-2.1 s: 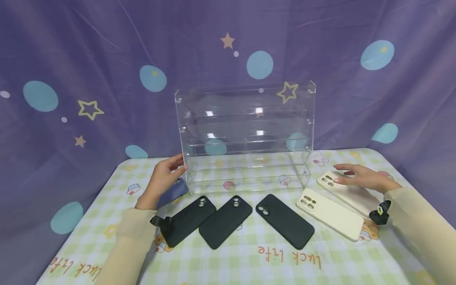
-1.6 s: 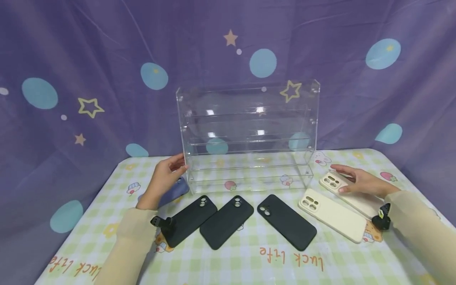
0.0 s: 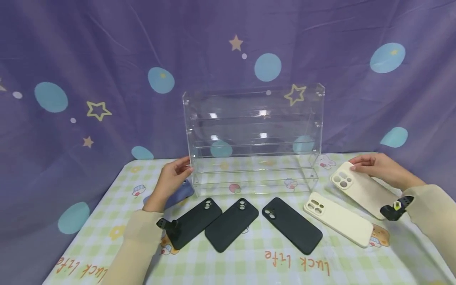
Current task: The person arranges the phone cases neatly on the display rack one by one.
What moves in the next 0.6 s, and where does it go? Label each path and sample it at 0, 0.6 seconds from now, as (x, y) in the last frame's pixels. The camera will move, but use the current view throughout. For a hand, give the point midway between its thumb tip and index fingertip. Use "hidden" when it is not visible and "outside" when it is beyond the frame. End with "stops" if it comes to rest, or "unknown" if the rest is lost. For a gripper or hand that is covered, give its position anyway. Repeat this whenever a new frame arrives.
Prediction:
cream phone case: (364, 190) (352, 146)
right hand: (345, 165) (349, 120)

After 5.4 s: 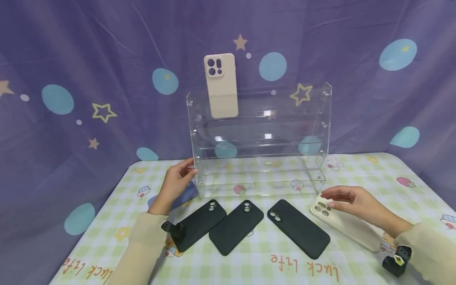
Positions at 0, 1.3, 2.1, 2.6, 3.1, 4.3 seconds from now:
cream phone case: (346, 223) (345, 222) (348, 222) (355, 217) (347, 176) (313, 43)
right hand: (320, 197) (318, 203) (327, 192) (332, 184) (332, 144) (330, 10)

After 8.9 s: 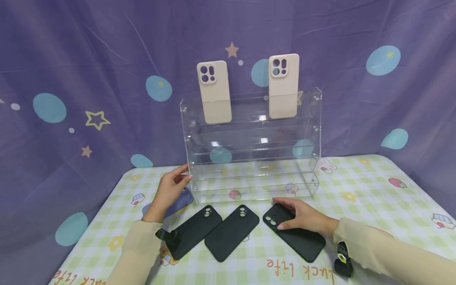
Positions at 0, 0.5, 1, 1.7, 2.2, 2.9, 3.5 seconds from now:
black phone case: (294, 233) (294, 233) (295, 234) (296, 231) (296, 213) (289, 136) (288, 97)
right hand: (269, 211) (270, 212) (269, 211) (276, 200) (280, 181) (291, 106) (297, 68)

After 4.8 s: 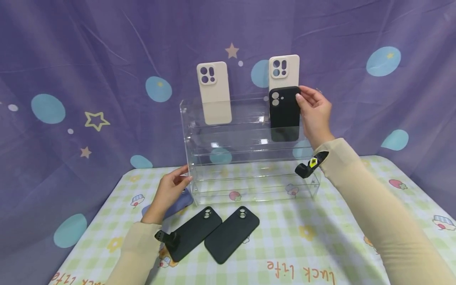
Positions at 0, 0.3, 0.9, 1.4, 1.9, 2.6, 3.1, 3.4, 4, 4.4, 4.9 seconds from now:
left hand: (186, 171) (186, 171) (186, 171) (185, 172) (186, 171) (178, 162) (194, 177) (219, 203) (238, 206) (241, 210) (244, 215)
right hand: (291, 90) (291, 97) (294, 102) (294, 104) (299, 108) (318, 148) (313, 164) (311, 167) (310, 173) stops

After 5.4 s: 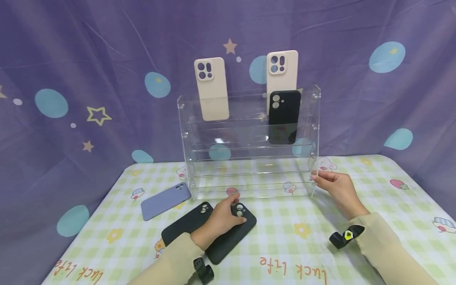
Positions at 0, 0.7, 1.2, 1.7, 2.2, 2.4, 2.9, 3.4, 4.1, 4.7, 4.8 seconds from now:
black phone case: (230, 234) (223, 236) (216, 199) (204, 150) (202, 108) (202, 96) (209, 106) (212, 113) (215, 122) stops
left hand: (238, 206) (233, 203) (213, 167) (187, 120) (178, 78) (178, 67) (188, 78) (194, 87) (195, 99) (191, 124) (194, 144)

